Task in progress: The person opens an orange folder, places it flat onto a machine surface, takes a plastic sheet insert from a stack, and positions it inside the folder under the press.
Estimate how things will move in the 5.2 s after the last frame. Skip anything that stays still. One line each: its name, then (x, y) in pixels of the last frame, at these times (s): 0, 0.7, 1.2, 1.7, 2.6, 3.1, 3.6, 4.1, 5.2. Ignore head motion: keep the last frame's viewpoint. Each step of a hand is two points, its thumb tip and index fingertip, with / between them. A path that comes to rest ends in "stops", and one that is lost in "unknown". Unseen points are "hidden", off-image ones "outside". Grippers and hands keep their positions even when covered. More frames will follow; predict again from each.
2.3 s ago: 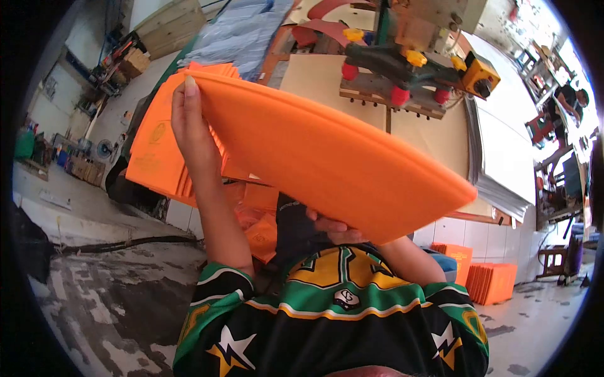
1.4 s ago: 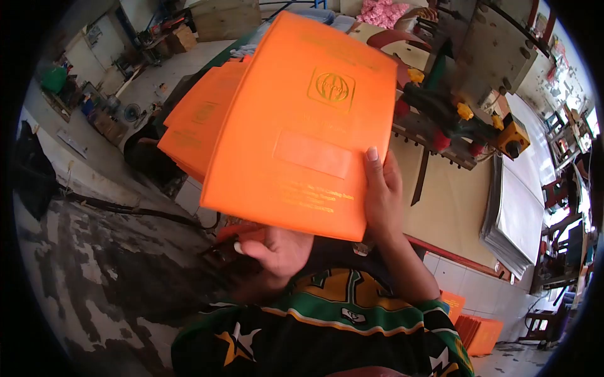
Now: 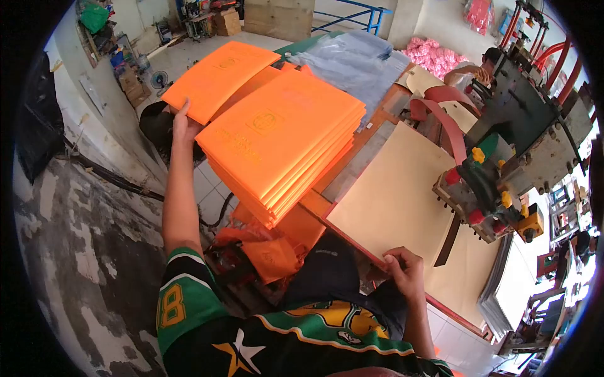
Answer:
orange folder with gold emblem: (220, 77) (226, 76) (239, 77) (236, 87) hidden hidden hidden hidden hidden
orange folder with gold emblem: (276, 128) (276, 128) (276, 128) (276, 128) (276, 128) (276, 128) (258, 116) (251, 114) (396, 212)
left hand: (186, 98)/(192, 93) (198, 98)/(211, 95) (212, 103)/(226, 104) (217, 105)/(228, 111) (193, 117)/(196, 112) (264, 196)/(260, 154) (202, 150)/(186, 143) (178, 149)/(183, 144) (327, 289)/(271, 265)
right hand: (386, 256)/(386, 257) (387, 256)/(387, 257) (386, 256)/(387, 257) (387, 258)/(389, 258) (387, 264)/(388, 262) (388, 296)/(390, 293) (377, 307)/(378, 303) (364, 309)/(364, 305) (449, 251)/(431, 190)

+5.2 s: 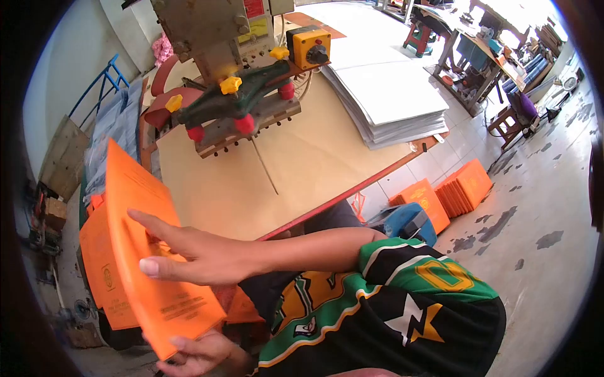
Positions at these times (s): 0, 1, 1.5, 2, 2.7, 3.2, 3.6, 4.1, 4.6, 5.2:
orange folder with gold emblem: (156, 250) (177, 255) (166, 272) (178, 269) (200, 256) (222, 233) (251, 257) (235, 230) (167, 268) (162, 264)
left hand: (183, 344)/(151, 363) (215, 339)/(194, 305) (228, 341)/(211, 311) (214, 363)/(200, 328) (155, 323)/(142, 304) (164, 321)/(147, 303) (177, 318)/(160, 298) (165, 313)/(149, 294) (140, 300)/(136, 285) (134, 294)/(122, 280)
right hand: (147, 268)/(139, 216) (178, 300)/(150, 239) (183, 297)/(154, 258) (196, 267)/(177, 240) (262, 231)/(240, 207) (349, 210)/(335, 187) (376, 217)/(367, 199) (362, 216)/(357, 202) (245, 336)/(200, 265) (252, 296)/(215, 264)

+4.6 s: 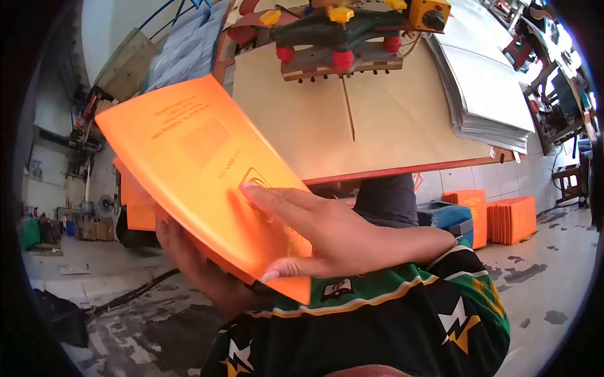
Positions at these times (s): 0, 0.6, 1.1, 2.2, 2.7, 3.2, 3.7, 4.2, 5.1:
orange folder with gold emblem: (212, 179) (207, 175) (225, 178) (209, 102) (216, 94) (283, 106) (292, 96) (216, 184) (294, 184)
left hand: (169, 206)/(170, 189) (164, 199)/(157, 182) (154, 194)/(139, 180) (169, 176)/(159, 171) (146, 214)/(130, 201) (212, 207)/(200, 188) (229, 201)/(215, 179) (167, 293)/(140, 285) (175, 218)/(185, 190)
right hand: (274, 279)/(255, 185) (292, 236)/(268, 190) (318, 198)/(316, 142) (353, 223)/(318, 152) (339, 158)/(338, 151) (419, 162)/(420, 151) (430, 155)/(431, 136) (338, 165)/(330, 149) (386, 173)/(387, 167)

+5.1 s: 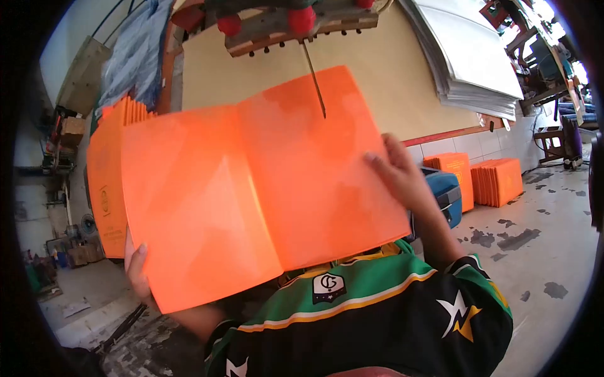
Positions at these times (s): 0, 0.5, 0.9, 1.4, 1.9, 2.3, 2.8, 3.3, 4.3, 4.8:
orange folder with gold emblem: (260, 184) (311, 104) (313, 94) (310, 83) (313, 84) (307, 80) (305, 79) (304, 76) (304, 71) (304, 71)
left hand: (141, 247)/(144, 211) (201, 139)/(195, 126) (207, 117)/(202, 107) (207, 118)/(202, 107) (305, 113)/(294, 84) (302, 103)/(290, 76) (300, 103)/(289, 76) (298, 108)/(287, 78) (297, 107)/(287, 78) (293, 125)/(279, 88)
right hand: (366, 154)/(367, 145) (412, 79)/(418, 64) (406, 58)/(399, 46) (410, 64)/(408, 52) (349, 109)/(348, 77) (345, 100)/(344, 69) (345, 97)/(343, 69) (345, 99)/(343, 71) (347, 97)/(344, 68) (351, 98)/(347, 70)

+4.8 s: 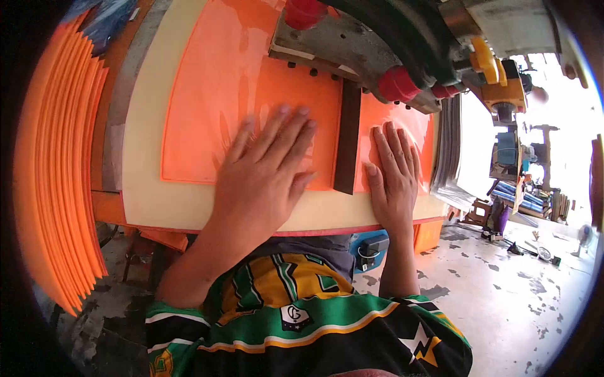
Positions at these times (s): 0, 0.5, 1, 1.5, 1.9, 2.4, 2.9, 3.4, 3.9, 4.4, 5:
orange folder with gold emblem: (340, 108) (352, 118) (349, 114) (342, 113) (340, 110) (344, 109) (345, 110) (347, 112) (345, 110) (344, 104) (333, 93)
left hand: (302, 172)/(308, 120) (217, 163)/(214, 115) (233, 172)/(212, 107) (218, 161)/(205, 104) unknown
right hand: (368, 162)/(377, 129) (373, 165)/(383, 134) (366, 164)/(382, 132) (362, 160)/(379, 128) (363, 157)/(379, 126) (362, 157)/(377, 125) (367, 158)/(382, 128) (368, 158)/(382, 129) (365, 158)/(381, 128) (384, 170)/(398, 138) (393, 177)/(404, 150)

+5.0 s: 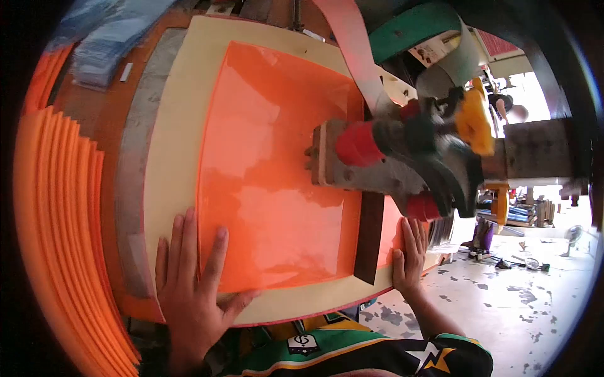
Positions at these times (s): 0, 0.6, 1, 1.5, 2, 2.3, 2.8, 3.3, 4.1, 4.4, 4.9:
orange folder with gold emblem: (349, 184) (348, 167) (348, 166) (355, 166) (345, 166) (345, 166) (346, 168) (348, 173) (368, 214) (362, 208) (361, 209)
left hand: (258, 293)/(218, 230) (258, 297)/(225, 241) (259, 297)/(225, 240) (260, 300)/(224, 242) (261, 298)/(224, 239) (262, 297)/(225, 238) (255, 304)/(214, 241) (262, 291)/(225, 232) (292, 265)/(290, 225) (337, 236)/(340, 195) (337, 235)/(340, 196)
right hand: (397, 249)/(406, 220) (401, 257)/(408, 232) (399, 255)/(403, 234) (400, 259)/(404, 238) (398, 254)/(407, 229) (398, 256)/(408, 229) (398, 255)/(406, 230) (399, 253)/(407, 229) (394, 241)/(405, 213) (383, 227)/(396, 197) (382, 227)/(394, 197)

